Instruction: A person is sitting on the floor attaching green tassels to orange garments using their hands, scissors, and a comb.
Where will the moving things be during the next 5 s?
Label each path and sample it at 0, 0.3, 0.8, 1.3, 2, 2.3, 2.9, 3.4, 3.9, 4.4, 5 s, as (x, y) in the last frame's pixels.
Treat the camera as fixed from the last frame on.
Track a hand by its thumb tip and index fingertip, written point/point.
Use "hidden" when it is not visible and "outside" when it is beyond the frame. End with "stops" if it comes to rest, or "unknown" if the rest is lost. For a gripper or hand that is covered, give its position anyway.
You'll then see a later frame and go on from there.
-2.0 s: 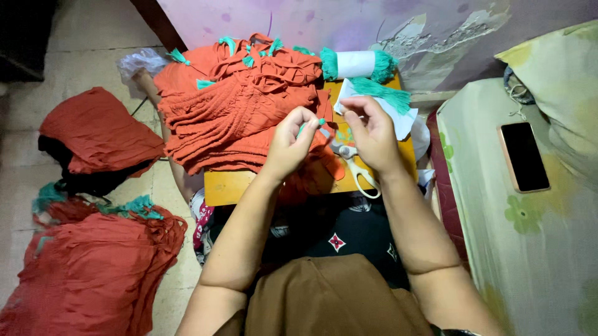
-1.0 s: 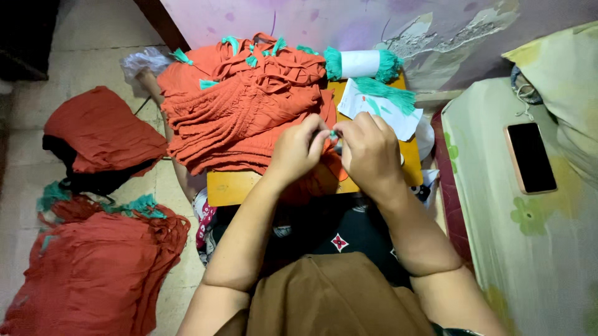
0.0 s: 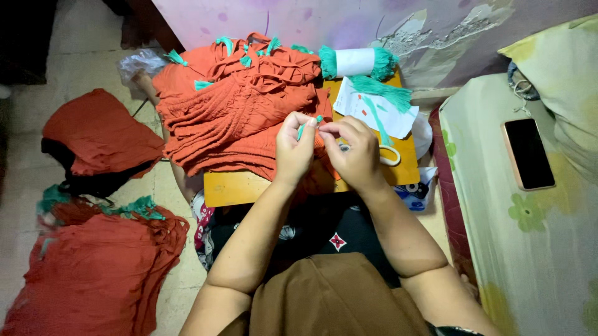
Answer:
green yarn tassel: (309, 125) (324, 125) (323, 120) (323, 120) (322, 123) (313, 132) (312, 134) (320, 138) (314, 136) (313, 137) (310, 117)
left hand: (312, 118)/(316, 122) (323, 125)/(329, 129) (322, 123)/(317, 122) (317, 122)/(317, 122) (321, 123)/(322, 121) (320, 127)/(323, 125) (324, 130)/(325, 132) (321, 130)/(325, 132) (321, 130)/(322, 131) (319, 132)/(321, 133) (307, 124)/(303, 129)
right hand: (322, 130)/(322, 130) (331, 120)/(330, 121) (330, 115)/(330, 117) (330, 115)/(329, 116) (328, 121)/(328, 120) (334, 119)/(333, 116) (322, 135)/(326, 133) (326, 132)/(330, 131) (324, 131)/(325, 131) (330, 123)/(330, 124) (330, 116)/(329, 122)

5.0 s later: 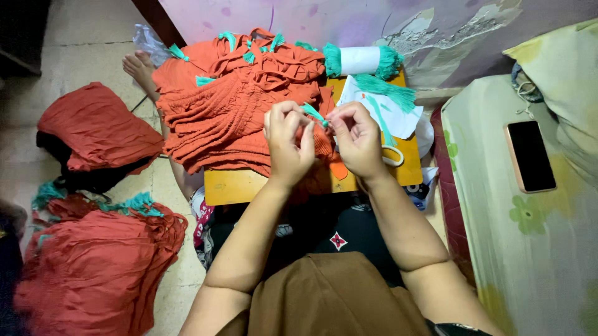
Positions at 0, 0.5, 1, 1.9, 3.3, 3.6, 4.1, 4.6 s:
green yarn tassel: (315, 115) (328, 110) (324, 113) (323, 130) (315, 133) (319, 115) (333, 110) (328, 120)
left hand: (312, 122)/(308, 127) (318, 118)/(318, 124) (324, 125)/(327, 121) (323, 125)/(323, 127) (312, 124)/(313, 127) (300, 117)/(303, 120) (319, 116)/(312, 101) (317, 122)/(314, 129)
right hand: (335, 114)/(334, 120) (338, 116)/(340, 124) (330, 123)/(332, 125) (324, 128)/(326, 131) (318, 124)/(322, 124) (323, 124)/(327, 126) (325, 115)/(318, 106) (330, 101)/(319, 111)

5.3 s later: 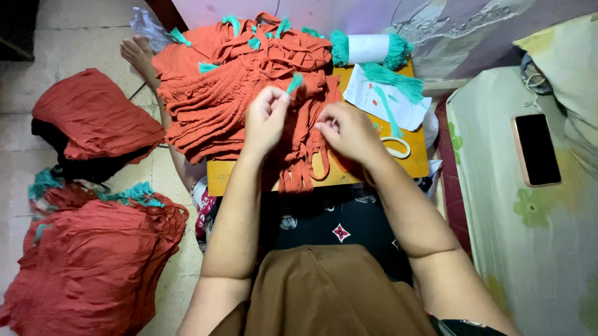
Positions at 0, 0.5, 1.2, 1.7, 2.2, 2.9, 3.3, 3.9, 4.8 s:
green yarn tassel: (387, 110) (394, 113) (369, 82) (351, 97) (338, 90) (310, 101) (318, 104) (315, 88) (302, 94)
left hand: (283, 96)/(289, 97) (304, 110)/(302, 103) (339, 106)/(342, 98) (326, 131)/(329, 128) (318, 110)/(327, 114) (318, 110)/(317, 115) (331, 108)/(330, 112) (313, 93)/(314, 101) (324, 107)/(323, 104)
right hand: (321, 127)/(321, 122) (385, 94)/(389, 98) (344, 102)/(343, 103) (317, 117)/(318, 117) (324, 111)/(325, 109) (329, 109)/(327, 109) (332, 105)/(332, 105) (336, 96)/(335, 99) (330, 106)/(329, 102)

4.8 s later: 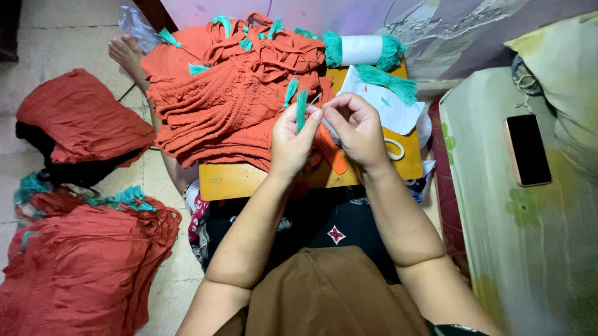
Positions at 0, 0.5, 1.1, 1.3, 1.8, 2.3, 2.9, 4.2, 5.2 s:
green yarn tassel: (302, 109) (317, 111) (309, 109) (308, 109) (313, 115) (317, 121) (319, 140) (317, 122) (315, 116)
left hand: (319, 110)/(319, 107) (323, 114)/(332, 120) (311, 119)/(321, 127) (311, 119)/(322, 128) (313, 124)/(322, 132) (317, 130)/(322, 140) (305, 118)/(324, 118) (318, 126)/(327, 138) (315, 120)/(329, 124)
right hand: (326, 109)/(325, 105) (339, 106)/(337, 111) (349, 106)/(340, 98) (323, 120)/(314, 114) (322, 106)/(320, 106) (380, 95)/(384, 98) (315, 124)/(315, 107) (315, 122)/(315, 115) (314, 114)/(312, 105)

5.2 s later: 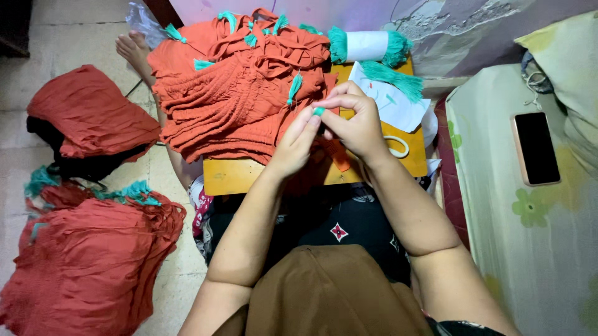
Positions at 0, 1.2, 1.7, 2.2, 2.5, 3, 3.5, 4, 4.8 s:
green yarn tassel: (319, 112) (324, 102) (345, 98) (341, 101) (340, 109) (334, 108) (333, 105) (330, 104) (343, 98)
orange garment strap: hidden hidden (306, 135) (300, 70) (318, 113) (323, 117) (321, 118) (312, 116) (317, 122)
left hand: (318, 117)/(332, 121) (315, 109)/(317, 106) (318, 113)/(315, 114) (301, 84)/(310, 75) (314, 109)/(318, 91) (323, 107)/(335, 102) (335, 114)/(335, 110) (310, 113)/(305, 111) (318, 116)/(303, 131)
right hand: (317, 110)/(315, 101) (332, 90)/(330, 90) (355, 87)/(352, 88) (351, 90)/(350, 89) (350, 98)/(346, 97) (344, 96)/(340, 96) (338, 98)/(335, 97) (342, 93)/(340, 94) (354, 89)/(352, 88)

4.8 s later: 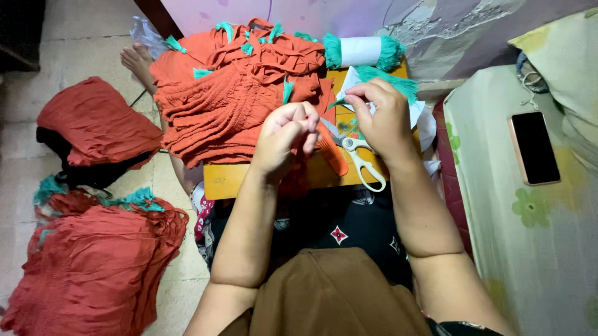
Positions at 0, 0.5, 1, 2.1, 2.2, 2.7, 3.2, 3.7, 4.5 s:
green yarn tassel: (337, 103) (340, 105) (336, 111) (332, 124) (331, 124) (327, 120) (331, 123) (329, 130) (321, 132)
orange garment strap: (311, 126) (306, 100) (325, 116) (327, 129) (327, 129) (329, 122) (329, 127) (328, 134) (320, 133)
left hand: (312, 120)/(298, 135) (309, 113)/(307, 98) (324, 121)/(330, 111) (333, 127)/(325, 131) (332, 126)/(325, 130) (330, 127)/(328, 122) (327, 126)/(329, 123) (324, 133)/(327, 130) (320, 123)/(325, 134)
right hand: (347, 94)/(345, 92) (345, 99)/(343, 98) (340, 103)/(338, 104) (351, 109)/(328, 120) (351, 109)/(328, 119) (332, 122)/(330, 115) (332, 124)/(337, 121) (334, 136)/(328, 116) (326, 128)/(321, 130)

